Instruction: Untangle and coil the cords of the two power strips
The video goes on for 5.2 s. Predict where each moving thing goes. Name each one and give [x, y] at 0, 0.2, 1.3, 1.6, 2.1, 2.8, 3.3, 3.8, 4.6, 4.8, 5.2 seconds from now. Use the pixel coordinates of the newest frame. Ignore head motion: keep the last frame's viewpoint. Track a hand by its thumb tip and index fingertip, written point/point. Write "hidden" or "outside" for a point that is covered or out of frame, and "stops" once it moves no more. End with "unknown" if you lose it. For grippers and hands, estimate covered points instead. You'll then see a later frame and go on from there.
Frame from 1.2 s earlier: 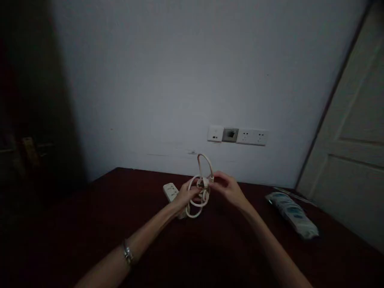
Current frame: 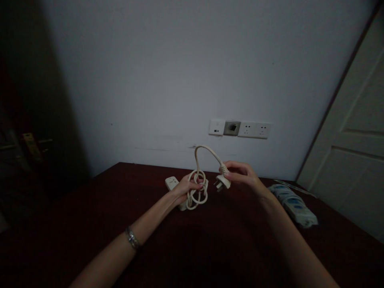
right hand: [224, 176]/[222, 173] [226, 172]/[225, 170] [209, 184]/[208, 179] [212, 183]/[212, 181] [212, 185]/[212, 182] [207, 180]/[204, 172] [207, 179]/[201, 171] [207, 180]/[203, 175] [205, 182]/[201, 178] [204, 183]/[200, 176] [207, 182]/[205, 178]

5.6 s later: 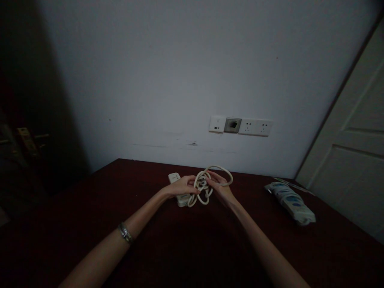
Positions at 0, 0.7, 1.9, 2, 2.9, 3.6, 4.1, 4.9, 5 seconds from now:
left hand: [199, 194]/[205, 184] [198, 190]/[203, 184] [197, 191]/[201, 185] [197, 190]/[201, 184] [200, 187]/[198, 186] [202, 185]/[197, 186] [202, 186]/[201, 183] [206, 181]/[208, 179] [209, 189]/[210, 180]

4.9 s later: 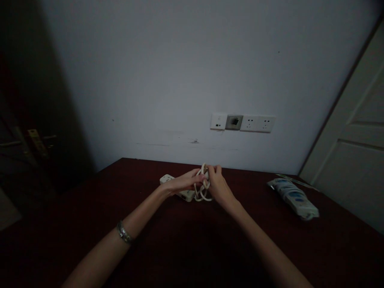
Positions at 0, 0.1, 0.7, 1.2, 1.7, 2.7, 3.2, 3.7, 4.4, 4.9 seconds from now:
left hand: [207, 177]/[209, 175] [210, 184]/[212, 177] [205, 183]/[208, 175] [199, 180]/[204, 170] [200, 191]/[208, 177] [203, 191]/[201, 175] [202, 192]/[203, 177] [202, 195]/[210, 178] [213, 190]/[214, 186] [217, 193]/[216, 190]
right hand: [205, 178]/[203, 171] [205, 178]/[204, 171] [205, 177]/[203, 168] [206, 182]/[203, 164] [209, 177]/[209, 171] [210, 173]/[215, 174] [211, 168]/[212, 172] [218, 164]/[220, 169] [228, 167]/[229, 167] [233, 168]/[234, 168]

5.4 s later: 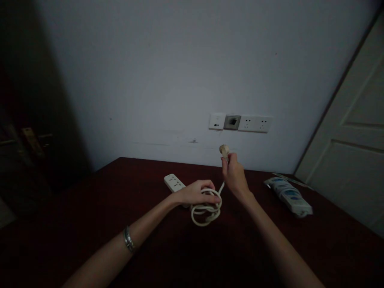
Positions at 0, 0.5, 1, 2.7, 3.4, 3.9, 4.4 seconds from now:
left hand: [220, 201]/[215, 195] [210, 192]/[213, 184] [210, 190]/[211, 183] [181, 183]/[193, 179] [181, 183]/[183, 179] [189, 171]/[198, 176] [187, 200]/[201, 190]
right hand: [222, 159]/[223, 158] [231, 155]/[234, 154] [234, 152]/[240, 153] [290, 146]/[299, 154] unknown

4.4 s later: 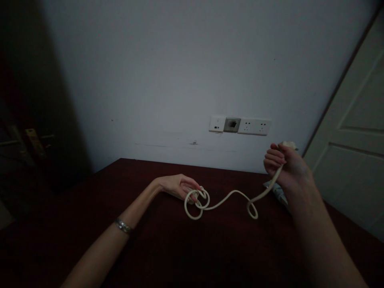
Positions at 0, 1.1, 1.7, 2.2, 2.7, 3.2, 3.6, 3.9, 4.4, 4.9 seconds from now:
white power strip with cord: [182, 193] [181, 193] [179, 192] [180, 192] [179, 190] [175, 190] [176, 195] stops
left hand: [188, 202]/[202, 192] [190, 169]/[186, 173] [190, 169]/[190, 170] [193, 159]/[195, 161] [211, 188]/[205, 187] [219, 196]/[218, 201] [230, 199]/[226, 190] [222, 192]/[224, 180] [215, 187]/[214, 178] [214, 191]/[215, 180]
right hand: [274, 146]/[279, 148] [256, 145]/[250, 150] [211, 170]/[209, 179] [216, 169]/[213, 171] [221, 166]/[218, 166] [222, 166]/[220, 167] [221, 166]/[220, 168] [229, 158]/[228, 160] [239, 173]/[231, 177] [226, 183]/[232, 175]

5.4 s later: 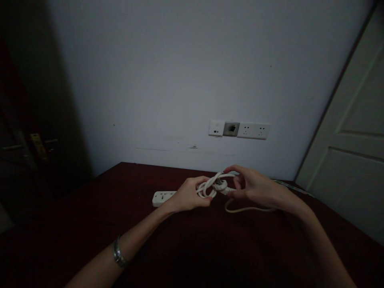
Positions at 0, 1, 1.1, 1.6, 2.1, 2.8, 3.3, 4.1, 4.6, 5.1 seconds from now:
left hand: [211, 201]/[216, 187] [204, 193]/[208, 183] [203, 193]/[207, 184] [203, 197]/[205, 195] [206, 200]/[206, 196] [212, 188]/[207, 198] [205, 179]/[209, 178] [165, 142]/[168, 142] [165, 106]/[168, 108] [158, 82]/[155, 84]
right hand: [227, 193]/[223, 177] [211, 170]/[209, 164] [210, 169]/[208, 164] [215, 180]/[213, 166] [215, 186]/[208, 176] [214, 191]/[216, 182] [208, 183]/[216, 183] [215, 184]/[215, 182] [211, 191]/[206, 190] [211, 188]/[207, 187]

